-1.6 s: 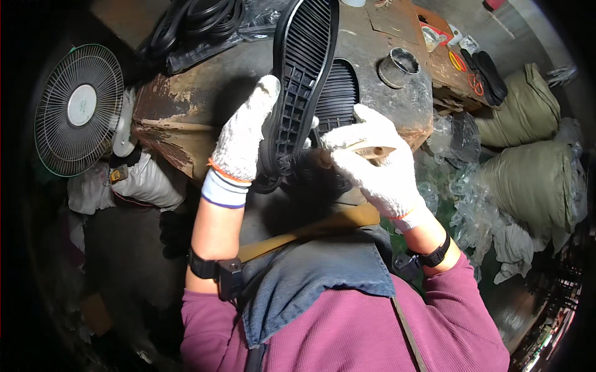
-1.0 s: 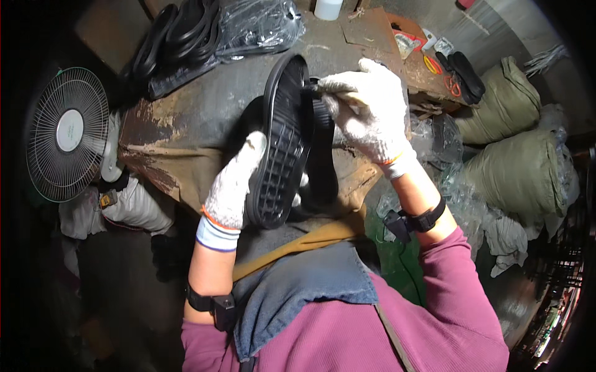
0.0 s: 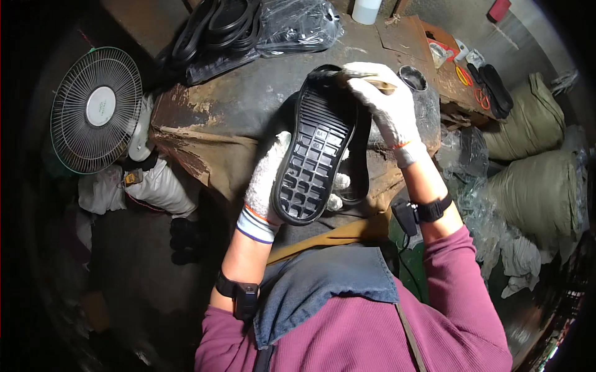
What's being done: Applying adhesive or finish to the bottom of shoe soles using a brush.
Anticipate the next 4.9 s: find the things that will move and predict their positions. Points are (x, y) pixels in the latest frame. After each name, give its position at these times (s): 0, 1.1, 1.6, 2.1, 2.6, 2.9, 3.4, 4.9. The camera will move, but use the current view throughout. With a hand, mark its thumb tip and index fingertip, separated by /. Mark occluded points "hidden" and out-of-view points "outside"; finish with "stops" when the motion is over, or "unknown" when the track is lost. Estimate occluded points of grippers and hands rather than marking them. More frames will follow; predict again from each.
wooden-handled glue brush: (361, 83) (310, 170) (335, 88) (364, 96) (434, 79) (416, 82) (436, 82) (363, 168)
black rubber shoe sole: (316, 147) (277, 104) (241, 203) hidden hidden hidden hidden hidden
black rubber shoe sole: (358, 153) (358, 153) (358, 153) (358, 153) (358, 153) (346, 138) (335, 118) (331, 117)
left hand: (284, 135)/(335, 138) (261, 131)/(273, 128) (218, 218)/(254, 208) (191, 221)/(186, 202) (337, 177)/(320, 170) (310, 163)/(296, 153) (278, 146)/(312, 132) (306, 127)/(328, 122)
right hand: (355, 85)/(349, 73) (307, 174)/(301, 160) (345, 89)/(341, 77) (392, 102)/(390, 88) (434, 79)/(434, 73) (412, 83)/(412, 82) (448, 85)/(442, 78) (360, 175)/(356, 161)

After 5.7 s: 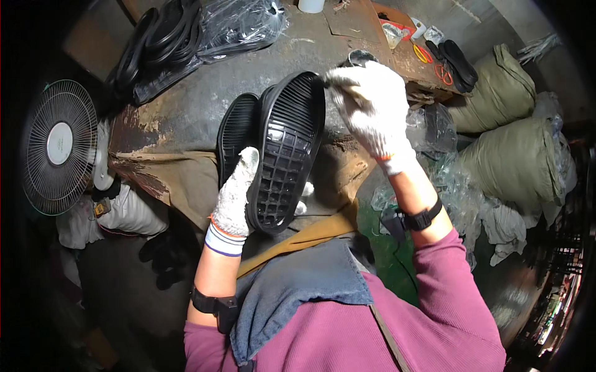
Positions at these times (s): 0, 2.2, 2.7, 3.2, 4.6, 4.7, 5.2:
wooden-handled glue brush: (343, 87) (327, 126) (298, 99) (339, 93) (381, 61) (399, 69) (344, 58)
black rubber shoe sole: (286, 153) (281, 132) (163, 264) hidden hidden hidden hidden
black rubber shoe sole: (290, 156) (290, 156) (290, 156) (290, 156) (225, 120) (237, 120) (288, 138)
left hand: (241, 147)/(292, 152) (256, 174)/(258, 157) (157, 280)/(167, 252) (164, 226)/(155, 220) (214, 131)/(222, 107) (216, 127)/(256, 116) (251, 120)/(306, 119)
right hand: (334, 91)/(331, 84) (317, 132)/(311, 115) (309, 99)/(302, 85) (352, 96)/(343, 87) (395, 64)/(389, 56) (406, 67)/(399, 61) (366, 60)/(354, 52)

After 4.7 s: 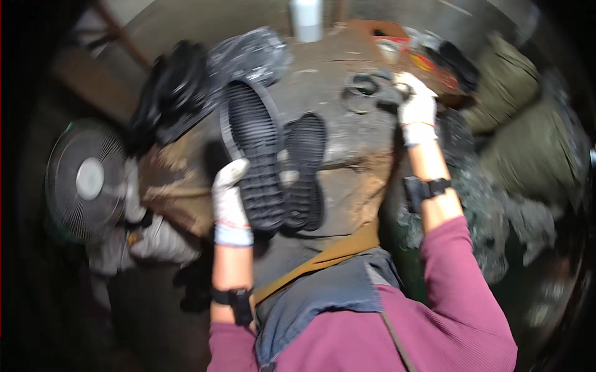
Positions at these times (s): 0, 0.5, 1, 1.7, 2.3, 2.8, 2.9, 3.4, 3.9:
wooden-handled glue brush: (399, 86) (341, 88) (314, 170) (334, 127) (315, 123) (304, 149) (323, 119) (295, 192) (307, 224)
black rubber shoe sole: (255, 155) (300, 168) (292, 165) (289, 162) (296, 184) (286, 191) (294, 190) (279, 179) (229, 162)
left hand: (237, 163)/(272, 150) (266, 155)/(314, 149) (263, 163)/(298, 155) (265, 156)/(291, 160) (266, 168)/(315, 170) (258, 178)/(301, 170) (265, 175)/(313, 173) (255, 179)/(290, 169) (190, 177)/(257, 145)
right hand: (405, 83)/(397, 78) (361, 86)/(349, 80) (313, 171)/(308, 159) (332, 127)/(331, 121) (305, 127)/(298, 118) (312, 157)/(306, 149) (325, 126)/(321, 117) (299, 203)/(292, 195) (316, 232)/(306, 224)

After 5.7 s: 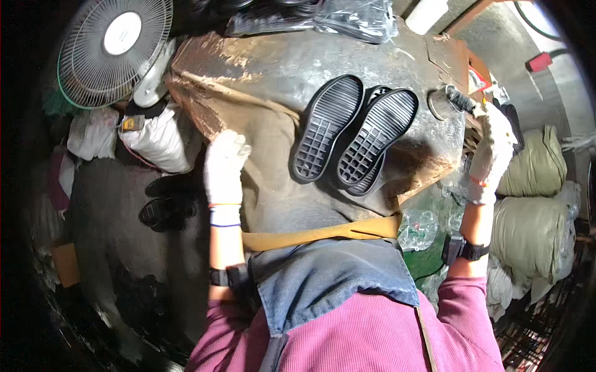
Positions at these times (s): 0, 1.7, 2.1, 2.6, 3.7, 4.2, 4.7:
wooden-handled glue brush: (477, 110) (441, 78) (407, 122) (410, 173) (431, 113) (415, 110) (360, 198)
black rubber shoe sole: (326, 128) (398, 129) (384, 129) (377, 120) (367, 158) (368, 160) (346, 136)
left hand: (239, 156)/(230, 142) (358, 106)/(402, 126) (346, 109)/(391, 124) (343, 117)/(363, 118) (333, 137)/(379, 150) (334, 143)/(381, 152) (306, 131)/(352, 132)
right hand: (489, 121)/(487, 110) (452, 83)/(446, 74) (413, 123)/(410, 110) (410, 176)/(408, 164) (423, 111)/(426, 104) (411, 118)/(409, 108) (361, 207)/(356, 190)

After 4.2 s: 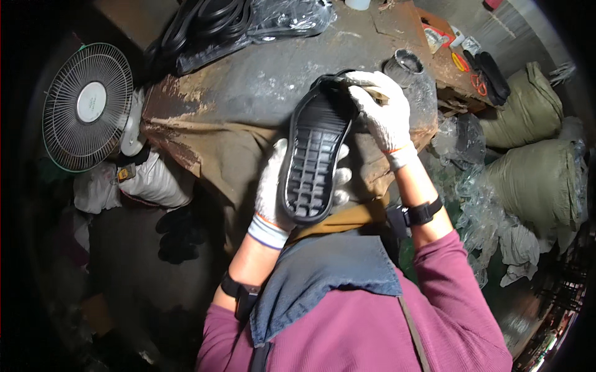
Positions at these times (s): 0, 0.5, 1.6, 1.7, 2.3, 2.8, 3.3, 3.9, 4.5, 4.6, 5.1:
wooden-handled glue brush: (354, 87) (305, 190) (360, 104) (361, 104) (433, 61) (413, 67) (438, 68) (418, 48) (358, 74) (345, 92) (360, 136)
black rubber shoe sole: (318, 151) (292, 134) (176, 217) (167, 222) hidden hidden hidden hidden hidden hidden hidden
black rubber shoe sole: (344, 114) (344, 114) (344, 114) (344, 114) (329, 128) (310, 111) (316, 67) (324, 81) (334, 113) (329, 106) (323, 101)
left hand: (282, 144)/(331, 140) (257, 140)/(299, 129) (170, 233)/(186, 209) (162, 238)/(169, 213) (314, 141)/(300, 127) (297, 125)/(302, 108) (279, 76)/(338, 64) (295, 80)/(344, 77) (296, 102)/(344, 104) (292, 103)/(336, 99) (280, 105)/(308, 102)
right hand: (352, 96)/(348, 87) (311, 198)/(298, 183) (366, 103)/(361, 94) (371, 103)/(365, 92) (435, 66)/(434, 57) (415, 67)/(412, 63) (444, 72)/(442, 67) (415, 59)/(416, 50) (362, 73)/(358, 64) (350, 90)/(346, 85) (357, 141)/(354, 129)

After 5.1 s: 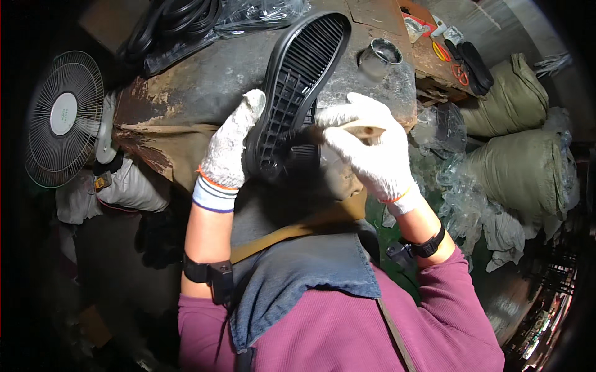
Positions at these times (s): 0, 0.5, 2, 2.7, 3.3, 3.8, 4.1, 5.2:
wooden-handled glue brush: (331, 133) (367, 63) (278, 132) (273, 167) (293, 91) (351, 74) (407, 57) (420, 62)
black rubber shoe sole: (292, 96) (302, 117) (266, 135) (245, 103) (161, 225) hidden hidden hidden
black rubber shoe sole: (304, 162) (304, 162) (304, 162) (304, 162) (304, 162) (304, 162) (304, 162) (280, 39)
left hand: (246, 103)/(276, 98) (256, 119)/(296, 125) (238, 137)/(279, 122) (225, 131)/(241, 117) (166, 226)/(196, 199) (191, 180)/(183, 161) (297, 128)/(313, 110) (234, 58)/(293, 50)
right hand: (328, 139)/(325, 126) (363, 69)/(364, 64) (284, 144)/(275, 132) (276, 170)/(268, 159) (299, 88)/(295, 76) (371, 79)/(364, 68) (414, 63)/(411, 51) (432, 66)/(426, 58)

